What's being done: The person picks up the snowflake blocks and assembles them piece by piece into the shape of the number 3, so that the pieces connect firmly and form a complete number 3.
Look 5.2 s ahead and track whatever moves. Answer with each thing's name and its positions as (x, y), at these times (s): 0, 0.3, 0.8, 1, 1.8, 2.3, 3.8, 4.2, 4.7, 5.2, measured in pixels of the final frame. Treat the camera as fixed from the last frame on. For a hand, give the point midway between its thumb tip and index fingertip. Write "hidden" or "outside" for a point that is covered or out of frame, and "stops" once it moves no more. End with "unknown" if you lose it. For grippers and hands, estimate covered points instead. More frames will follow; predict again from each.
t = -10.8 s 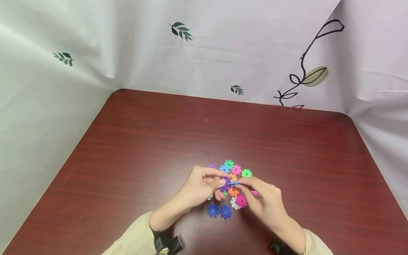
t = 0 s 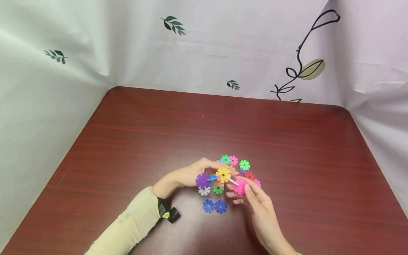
purple snowflake block: (203, 181) (199, 189) (191, 186) (191, 189) (194, 185) (198, 186) (204, 222) (204, 222) (195, 215) (200, 177)
light blue snowflake block: (212, 178) (209, 184) (201, 179) (200, 181) (203, 176) (207, 179) (206, 209) (206, 209) (201, 204) (210, 171)
yellow-orange snowflake block: (223, 175) (219, 178) (210, 171) (208, 172) (210, 168) (214, 169) (207, 195) (207, 196) (205, 192) (220, 166)
white snowflake block: (232, 182) (230, 183) (221, 174) (221, 174) (222, 169) (226, 171) (216, 187) (217, 188) (215, 188) (231, 170)
pink snowflake block: (240, 187) (238, 188) (230, 175) (229, 175) (231, 169) (236, 170) (224, 183) (225, 184) (224, 186) (240, 173)
light blue snowflake block: hidden (249, 186) (246, 186) (244, 187) (241, 178) (245, 178) (234, 183) (235, 184) (233, 190) (244, 183)
pink snowflake block: (256, 183) (256, 183) (256, 183) hidden hidden hidden (254, 186) (257, 181) (246, 190) (255, 195)
left hand: (226, 181) (236, 190) (229, 177) (228, 176) (231, 171) (237, 174) (220, 184) (219, 183) (221, 185) (241, 181)
right hand: (238, 184) (238, 185) (243, 191) (243, 191) (235, 183) (239, 182) (253, 189) (251, 189) (238, 196) (246, 194)

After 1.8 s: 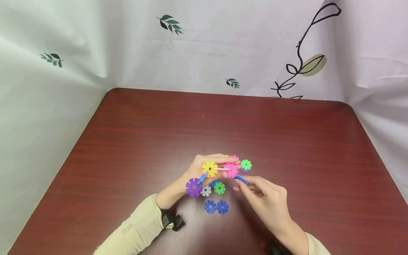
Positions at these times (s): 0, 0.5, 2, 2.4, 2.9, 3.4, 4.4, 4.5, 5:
purple snowflake block: (194, 187) (197, 188) (205, 224) (204, 224) (196, 218) (200, 178) (192, 171) (193, 174) (195, 168)
light blue snowflake block: (203, 178) (206, 180) (207, 210) (207, 211) (201, 206) (210, 172) (201, 167) (202, 169) (205, 165)
yellow-orange snowflake block: (210, 169) (214, 170) (207, 197) (208, 198) (205, 193) (220, 166) (211, 161) (212, 164) (216, 160)
white snowflake block: (222, 169) (226, 171) (216, 188) (217, 189) (216, 189) (232, 170) (222, 166) (223, 167) (226, 165)
pink snowflake block: (231, 170) (236, 171) (225, 184) (226, 185) (224, 187) (240, 174) (231, 168) stops
light blue snowflake block: (242, 179) (245, 179) (235, 184) (236, 185) (233, 191) (245, 184) (237, 181) stops
pink snowflake block: hidden hidden (255, 186) (258, 181) (247, 191) (256, 196) (239, 194) stops
left hand: (231, 172) (237, 174) (220, 185) (220, 184) (222, 186) (242, 182) (237, 180) (236, 180) (232, 182)
right hand: (236, 184) (239, 183) (255, 189) (253, 189) (239, 197) (247, 195) (230, 202) stops

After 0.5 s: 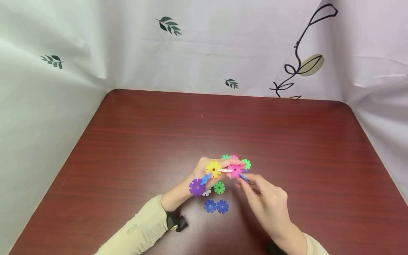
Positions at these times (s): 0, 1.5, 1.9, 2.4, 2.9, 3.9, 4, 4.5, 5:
purple snowflake block: (197, 187) (204, 223) (204, 223) (196, 217) (199, 178) (191, 171) (192, 173) (195, 167) (195, 165)
light blue snowflake block: (206, 179) (206, 209) (206, 210) (201, 205) (210, 171) (200, 167) (201, 169) (204, 164) (204, 161)
yellow-orange snowflake block: (214, 169) (207, 196) (207, 197) (204, 192) (219, 166) (210, 161) (211, 163) (215, 159) (214, 156)
white snowflake block: (226, 171) (216, 187) (217, 188) (215, 188) (231, 170) (222, 165) (223, 167) (225, 165) (224, 161)
pink snowflake block: (235, 170) (224, 183) (225, 184) (224, 186) (239, 173) (231, 168) (232, 169) (233, 169) (233, 164)
light blue snowflake block: (244, 178) (234, 183) (235, 184) (233, 190) (244, 183) (236, 180) (237, 181) (237, 180) (237, 175)
pink snowflake block: hidden (255, 185) (257, 180) (246, 189) (255, 195) (238, 192) stops
left hand: (236, 173) (220, 184) (219, 184) (221, 185) (241, 181) (236, 180) (235, 180) (231, 181) (230, 177)
right hand: (238, 182) (254, 189) (252, 188) (238, 196) (246, 194) (230, 201) stops

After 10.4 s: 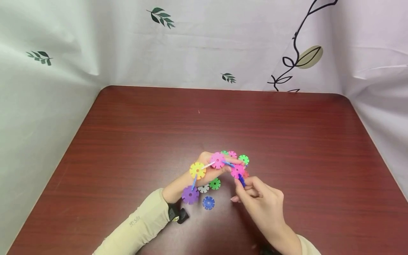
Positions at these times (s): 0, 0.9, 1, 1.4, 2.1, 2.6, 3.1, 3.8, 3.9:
purple snowflake block: (190, 195) (177, 171) (176, 171) (177, 173) (182, 181) (178, 183) (180, 186) (180, 183) (180, 183)
light blue snowflake block: (194, 183) (184, 164) (184, 164) (186, 165) (187, 170) (182, 171) (185, 174) stops
yellow-orange snowflake block: (198, 171) (192, 154) (192, 154) (194, 156) (192, 158) (187, 158) (190, 162) stops
white snowflake block: (208, 165) (204, 155) (204, 154) (205, 156) (204, 154) (199, 153) (202, 156) stops
pink snowflake block: (218, 160) (214, 155) (214, 154) (216, 156) (213, 150) (208, 149) (212, 153) stops
light blue snowflake block: (229, 164) (221, 163) (221, 163) (224, 165) (224, 156) (219, 154) (223, 157) stops
pink snowflake block: (238, 171) (227, 172) (226, 171) (229, 173) (231, 164) (229, 161) (230, 165) stops
dark blue snowflake block: (242, 181) (224, 184) (224, 183) (227, 186) (233, 176) (232, 172) (234, 177) stops
red snowflake block: (246, 174) (246, 174) (246, 174) (241, 177) (233, 190) (232, 187) (233, 192) stops
left hand: (236, 170) (227, 171) (227, 171) (230, 176) (232, 168) (231, 164) (233, 169) stops
right hand: (235, 188) (239, 177) (241, 177) (243, 183) (231, 199) (229, 197) (229, 199) (227, 197) (227, 196)

